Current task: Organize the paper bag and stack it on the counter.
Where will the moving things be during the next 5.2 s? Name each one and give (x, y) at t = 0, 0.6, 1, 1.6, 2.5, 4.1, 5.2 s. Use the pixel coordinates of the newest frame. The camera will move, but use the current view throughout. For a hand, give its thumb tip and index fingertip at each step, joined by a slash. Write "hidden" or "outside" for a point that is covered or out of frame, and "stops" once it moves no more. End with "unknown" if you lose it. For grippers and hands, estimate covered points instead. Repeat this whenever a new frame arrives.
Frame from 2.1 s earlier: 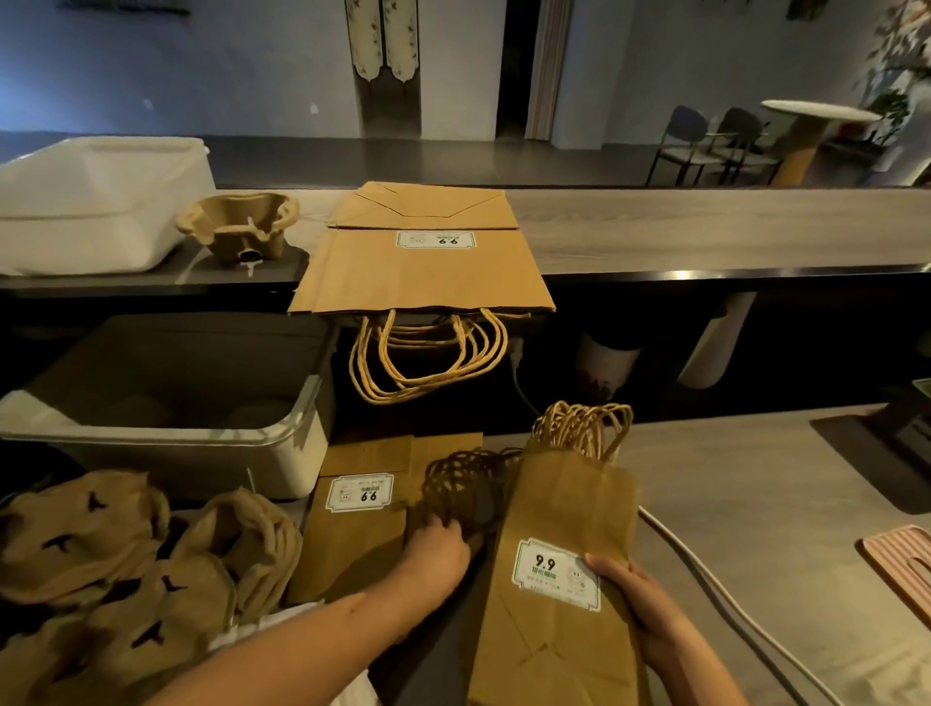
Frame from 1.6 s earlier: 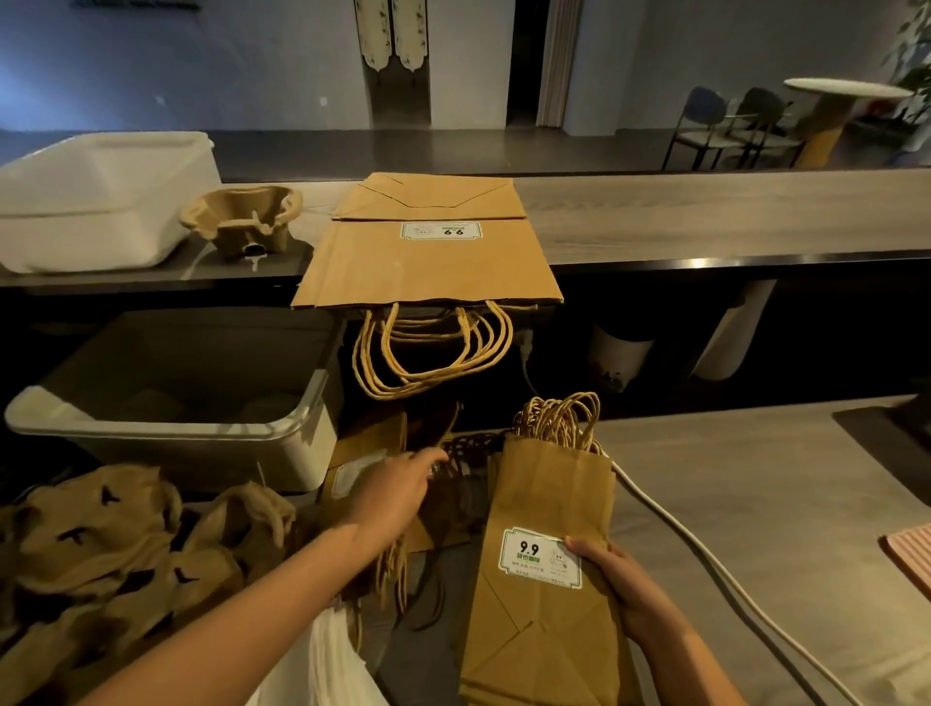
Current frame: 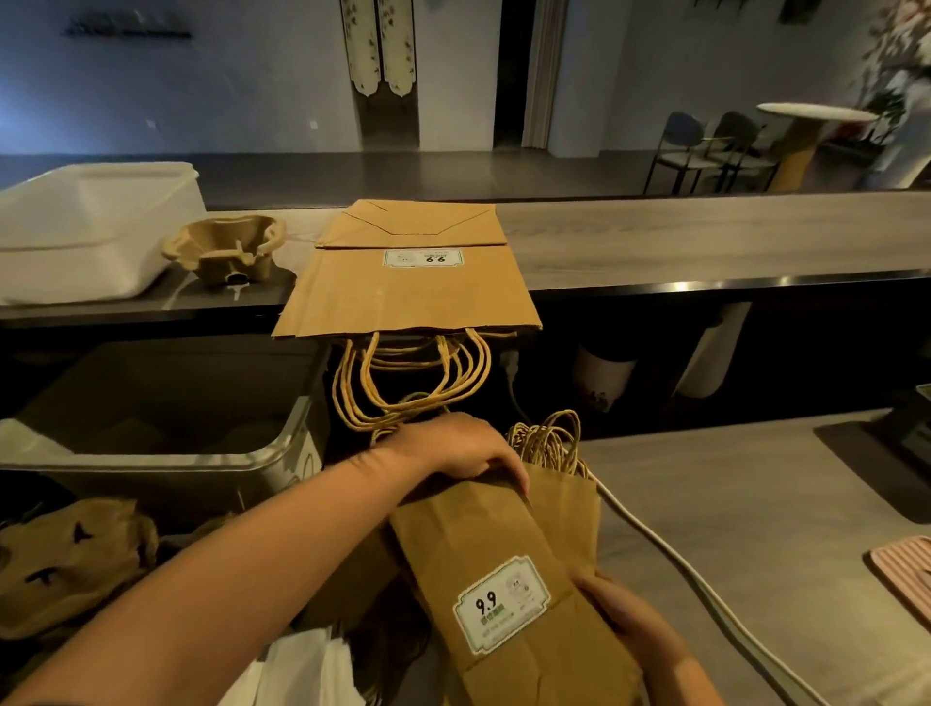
thick stack of narrow brown paper bags: (564, 560) (544, 586) (533, 575) (528, 583) (529, 585) (562, 567) (536, 587)
small bunch of narrow brown paper bags: (354, 575) (354, 575) (354, 575) (369, 542) (412, 533) (474, 587) hidden
left hand: (491, 457)/(532, 483) (466, 574)/(423, 518) (507, 554)/(455, 517) (361, 524)/(318, 515) (410, 535)/(374, 500) (490, 476)/(498, 461) (501, 519)/(459, 464)
right hand: (575, 582)/(565, 572) (551, 569)/(547, 560) (581, 532)/(547, 546) (536, 573)/(546, 559) (536, 572)/(541, 560) (615, 576)/(609, 563) (550, 568)/(552, 549)

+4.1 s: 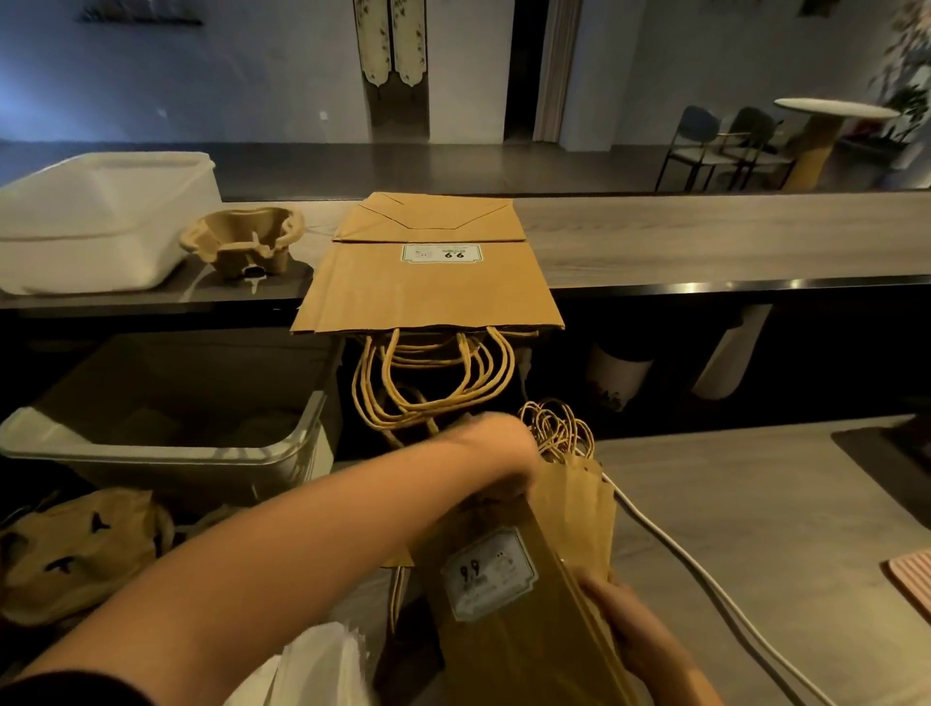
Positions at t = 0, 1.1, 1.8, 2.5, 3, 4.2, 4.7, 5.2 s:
thick stack of narrow brown paper bags: (575, 568) (549, 588) (549, 588) (549, 598) (566, 596) (539, 587) (541, 584) (520, 574)
single narrow brown paper bag: (437, 514) (437, 514) (435, 510) (472, 502) (476, 588) hidden hidden hidden
left hand: (507, 476)/(514, 460) (515, 519)/(472, 462) (419, 520)/(373, 490) (430, 477)/(448, 452) (527, 525)/(532, 519) (526, 521)/(472, 521) (529, 522)/(533, 546) (491, 502)/(486, 510)
right hand: (630, 579)/(621, 565) (563, 570)/(564, 549) (560, 570)/(564, 552) (564, 572)/(561, 552) (563, 572)/(560, 550) (548, 565)/(566, 534) (550, 562)/(571, 523) (502, 494)/(547, 466)

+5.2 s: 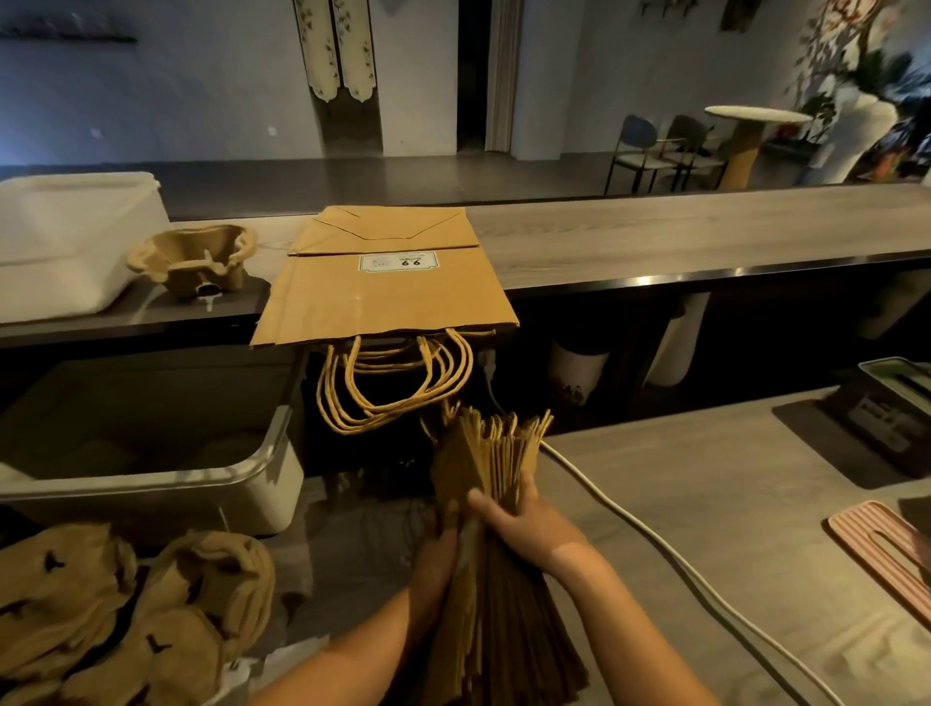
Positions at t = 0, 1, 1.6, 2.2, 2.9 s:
thick stack of narrow brown paper bags: (498, 568) (476, 554) (478, 531) (474, 562) (479, 600)
left hand: (465, 501)/(461, 510) (476, 505)/(424, 479) (458, 411)/(432, 413) (455, 441)/(455, 434) (461, 473)/(449, 447)
right hand: (474, 490)/(516, 460) (475, 515)/(495, 471) (499, 449)/(515, 432) (489, 450)/(482, 445) (499, 487)/(484, 479)

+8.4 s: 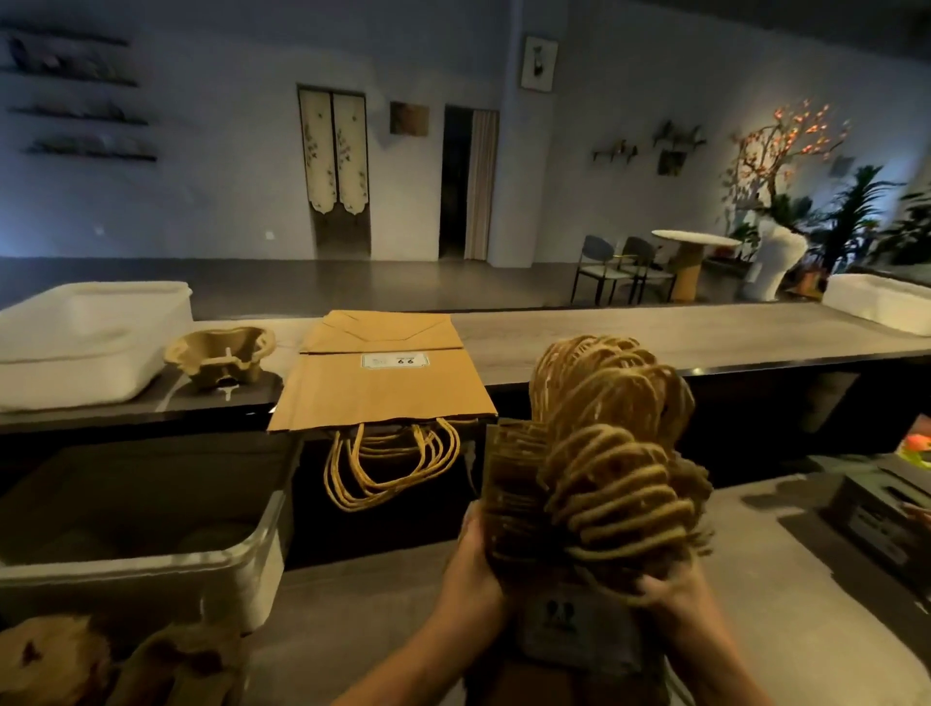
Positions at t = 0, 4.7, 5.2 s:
thick stack of narrow brown paper bags: (582, 539) hidden (518, 288)

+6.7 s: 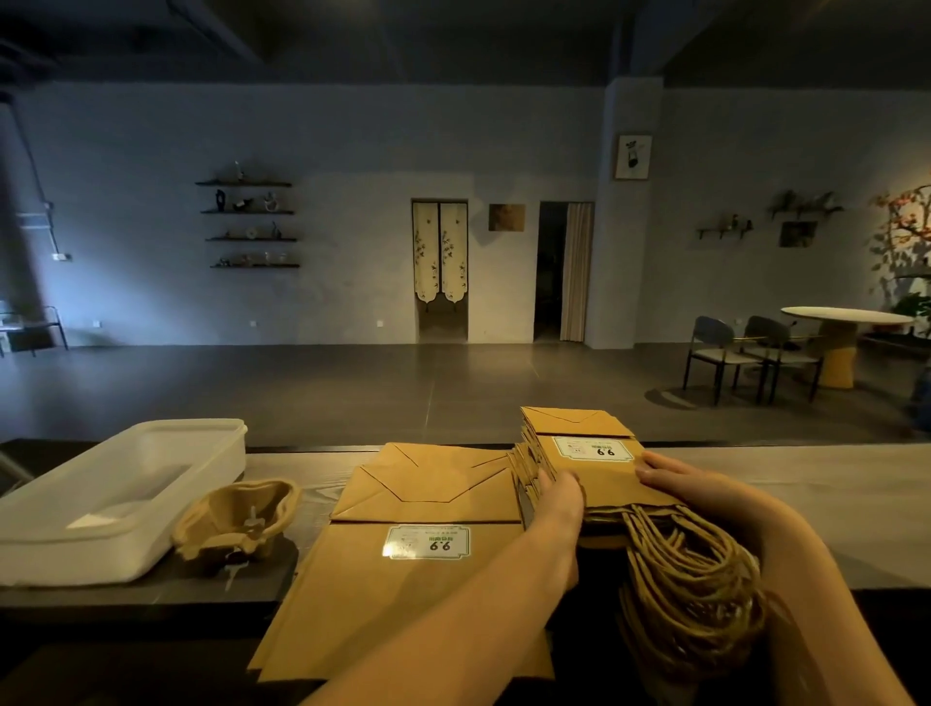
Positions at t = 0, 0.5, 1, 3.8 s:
thick stack of narrow brown paper bags: (599, 469) (602, 459) (599, 488) (599, 488)
stack of wide brown paper bags: (415, 556) (415, 556) (426, 557) outside
left hand: (568, 476)/(554, 470) (582, 465)/(574, 474) (374, 493)/(369, 473) outside
right hand: (624, 469)/(633, 455) (552, 458)/(549, 459) (490, 551)/(495, 515) outside

